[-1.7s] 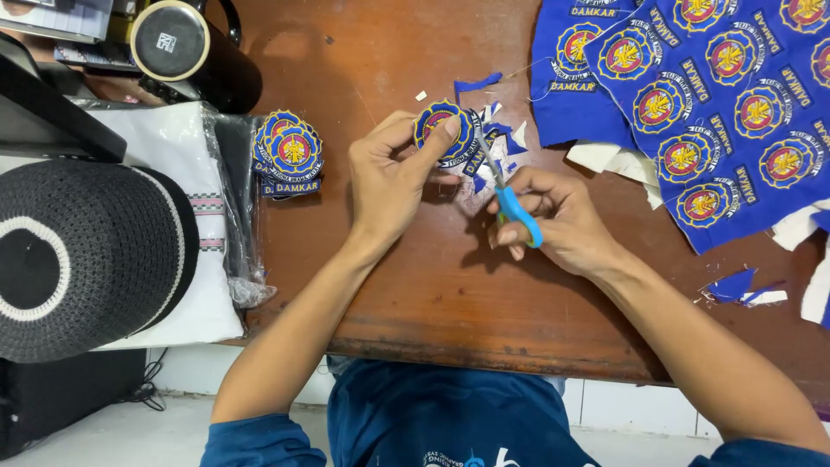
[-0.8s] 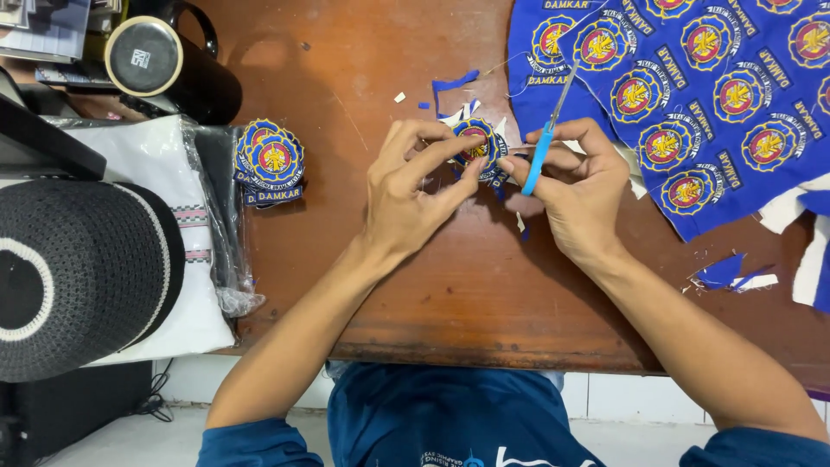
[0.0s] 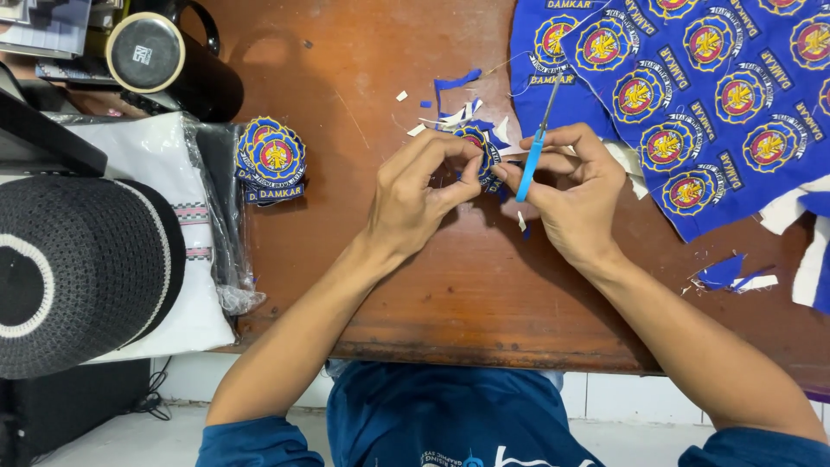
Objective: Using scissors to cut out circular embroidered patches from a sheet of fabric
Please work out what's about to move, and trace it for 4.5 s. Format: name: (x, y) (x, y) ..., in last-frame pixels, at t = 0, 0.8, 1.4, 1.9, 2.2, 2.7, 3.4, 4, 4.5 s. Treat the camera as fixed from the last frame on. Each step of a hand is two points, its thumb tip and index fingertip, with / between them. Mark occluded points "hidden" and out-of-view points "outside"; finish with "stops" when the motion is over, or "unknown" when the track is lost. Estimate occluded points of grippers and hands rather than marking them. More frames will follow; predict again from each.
blue-handled scissors: (538, 137) (544, 130) (538, 135) (540, 135) (538, 137) (503, 178) (494, 180) (494, 181) (501, 177)
round embroidered DAMKAR patch: (477, 154) (480, 153) (480, 151) (479, 156) (473, 160) (439, 139) stops
left hand: (481, 159)/(481, 157) (476, 158)/(474, 154) (486, 162)/(483, 150) (473, 157)/(472, 152) (472, 165)/(471, 151) (444, 139)/(442, 127) stops
right hand: (488, 172)/(522, 148) (490, 170)/(521, 147) (488, 171)/(521, 148) (488, 172)/(521, 148) (487, 174)/(519, 149) (502, 227)/(504, 211) (498, 218)/(497, 215) (499, 216)/(500, 216) (501, 222)/(505, 206)

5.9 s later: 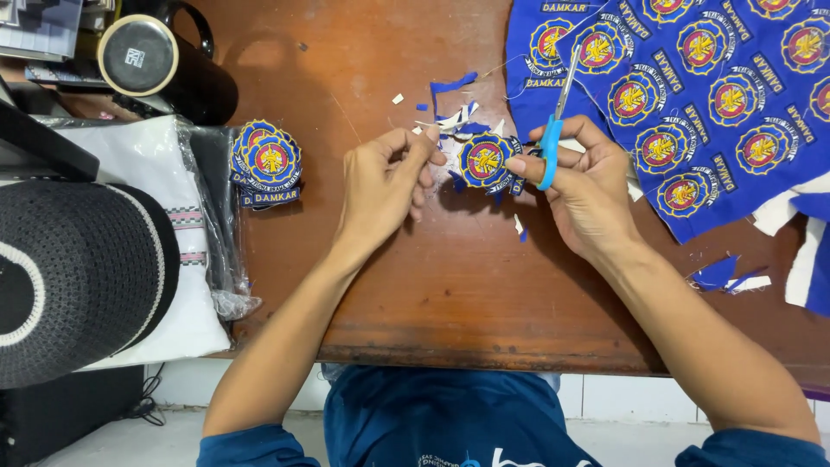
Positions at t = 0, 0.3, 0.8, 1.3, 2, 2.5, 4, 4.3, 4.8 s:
blue-handled scissors: (555, 123) (531, 139) (539, 132) (546, 132) (559, 130) (554, 138) (507, 186) (496, 188) (506, 183)
round embroidered DAMKAR patch: (489, 163) (470, 181) (475, 179) (481, 173) (489, 170) (484, 161) (449, 150) (448, 151) (454, 144)
left hand: (437, 132)/(441, 165) (494, 178)/(482, 154) (484, 175)/(477, 164) (475, 175)/(476, 169) (481, 171)/(475, 132) (488, 170)/(491, 160) (445, 146)/(445, 143) (445, 146)/(443, 144) (449, 139)/(442, 120)
right hand: (508, 162)/(533, 138) (487, 184)/(516, 152) (493, 178)/(521, 150) (496, 174)/(525, 148) (509, 166)/(545, 140) (497, 175)/(533, 146) (502, 241)/(508, 219) (503, 234)/(507, 229) (511, 229)/(511, 216)

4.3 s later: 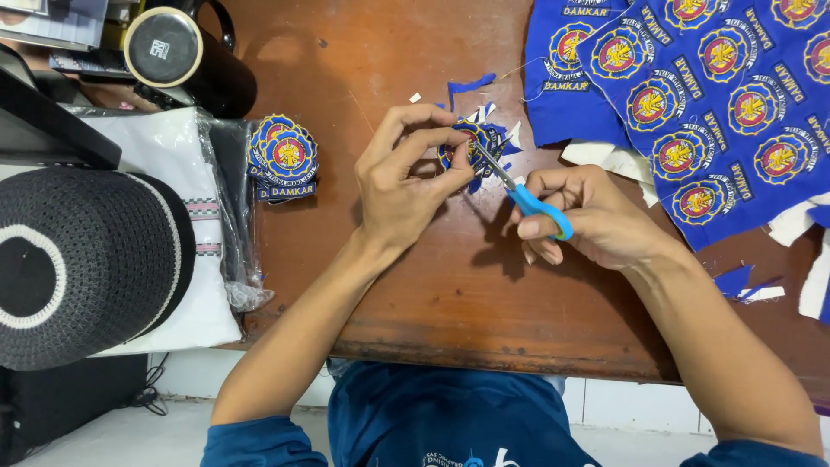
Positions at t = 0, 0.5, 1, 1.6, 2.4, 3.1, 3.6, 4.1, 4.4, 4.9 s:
blue-handled scissors: (514, 188) (523, 183) (521, 183) (519, 182) (565, 158) (576, 137) (563, 136) (544, 134) (535, 170) (528, 194)
round embroidered DAMKAR patch: (468, 149) (474, 142) (477, 145) (475, 147) (467, 143) (499, 157) (499, 153) (491, 157) (484, 154) (484, 161)
left hand: (465, 144)/(464, 141) (469, 137)/(463, 117) (474, 143)/(466, 119) (471, 139)/(463, 115) (465, 146)/(467, 122) (504, 166)/(496, 145) (501, 158)/(502, 155) (488, 162)/(491, 156) (484, 157)/(487, 154) (489, 158)/(494, 157)
right hand: (519, 234)/(523, 229) (527, 229)/(527, 216) (526, 228)/(524, 218) (524, 228)/(524, 216) (538, 216)/(564, 179) (527, 167)/(562, 140) (515, 169)/(550, 143) (505, 172)/(532, 148) (517, 222)/(540, 208) (527, 218)/(538, 236)

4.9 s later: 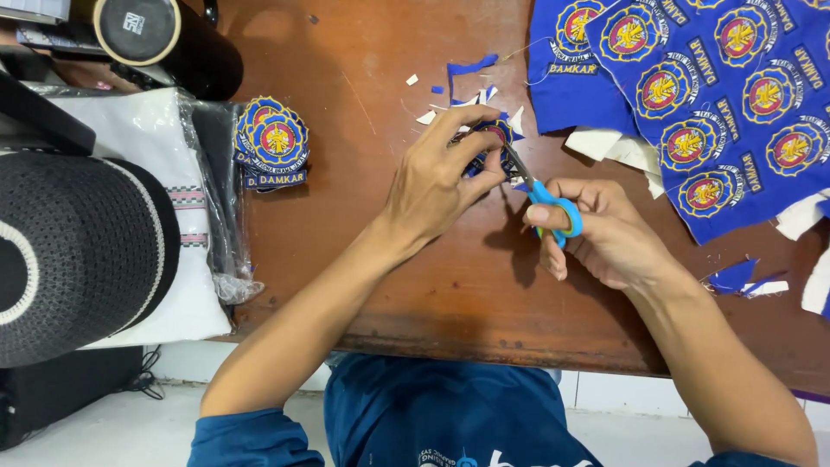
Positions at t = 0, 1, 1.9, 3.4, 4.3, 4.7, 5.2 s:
blue-handled scissors: (533, 185) (534, 184) (559, 133) (618, 117) (619, 116) (625, 112) (607, 122)
round embroidered DAMKAR patch: (488, 150) (499, 160) (492, 162) (543, 141) (545, 137) (551, 133) (520, 138)
left hand: (493, 148)/(498, 147) (494, 143)/(500, 144) (458, 161)/(458, 163) (494, 174)/(474, 203) (514, 175)/(506, 172) (479, 119)/(478, 167) (500, 143)/(504, 140)
right hand: (531, 212)/(542, 230) (534, 210)/(544, 224) (520, 171)/(566, 143) (562, 150)/(613, 138) (560, 151)/(611, 144) (566, 145)/(606, 138) (552, 154)/(593, 144)

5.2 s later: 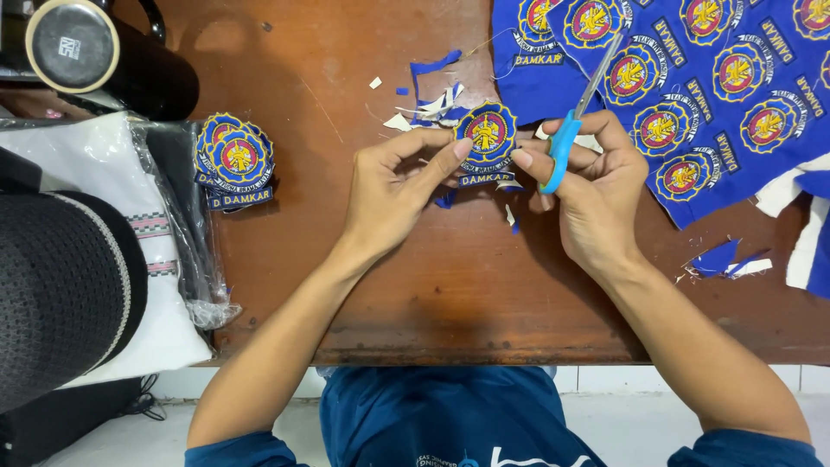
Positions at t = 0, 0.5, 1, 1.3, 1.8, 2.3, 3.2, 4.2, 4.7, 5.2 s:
blue-handled scissors: (573, 118) (552, 128) (514, 164) (500, 174) (495, 184) (492, 185) (495, 177) (511, 157) (504, 182) (495, 190)
round embroidered DAMKAR patch: (486, 141) (470, 162) (449, 152) (446, 153) (447, 167) (445, 172) (441, 169) (431, 163) (435, 178) (436, 180)
left hand: (464, 149)/(469, 144) (475, 156)/(477, 151) (459, 145)/(453, 129) (458, 147)/(450, 125) (455, 144)/(449, 123) (453, 148)/(444, 129) (452, 144)/(443, 125) (451, 148)/(435, 111) (448, 148)/(451, 128) (453, 154)/(453, 141)
right hand: (520, 155)/(561, 141) (506, 173)/(544, 151) (492, 214)/(503, 182) (487, 229)/(496, 190) (482, 237)/(489, 198) (478, 237)/(487, 196) (480, 232)/(490, 191) (488, 204)/(501, 170) (497, 238)/(502, 202) (491, 249)/(494, 209)

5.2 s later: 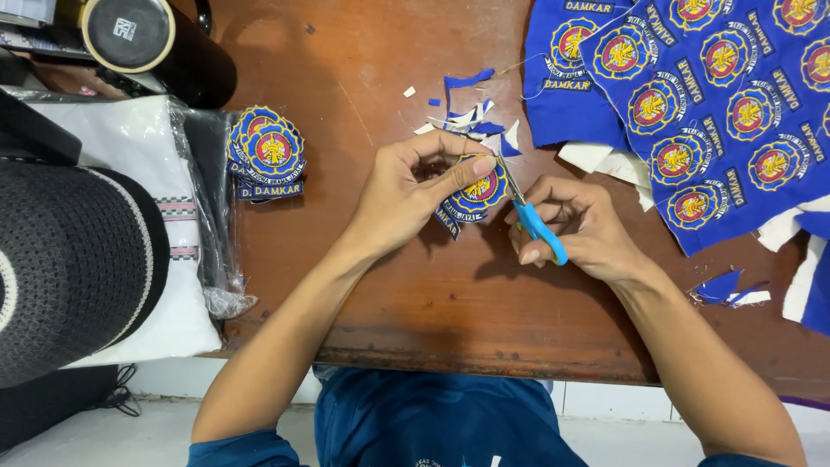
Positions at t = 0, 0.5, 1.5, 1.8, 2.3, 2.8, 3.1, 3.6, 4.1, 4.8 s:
round embroidered DAMKAR patch: (472, 188) (471, 187) (468, 181) (468, 181) (467, 181) (462, 176) stops
left hand: (493, 165)/(490, 153) (494, 165)/(490, 154) (487, 158)/(486, 147) (486, 159)/(484, 146) (485, 159)/(484, 145) (482, 155)/(479, 137) (480, 153)/(483, 135) stops
right hand: (514, 260)/(518, 222) (511, 257)/(517, 218) (503, 253)/(511, 213) (504, 250)/(513, 213) (506, 254)/(515, 215) (510, 255)/(517, 214) (513, 253)/(519, 216) (508, 250)/(516, 212) (506, 252)/(515, 216) (510, 240)/(520, 206)

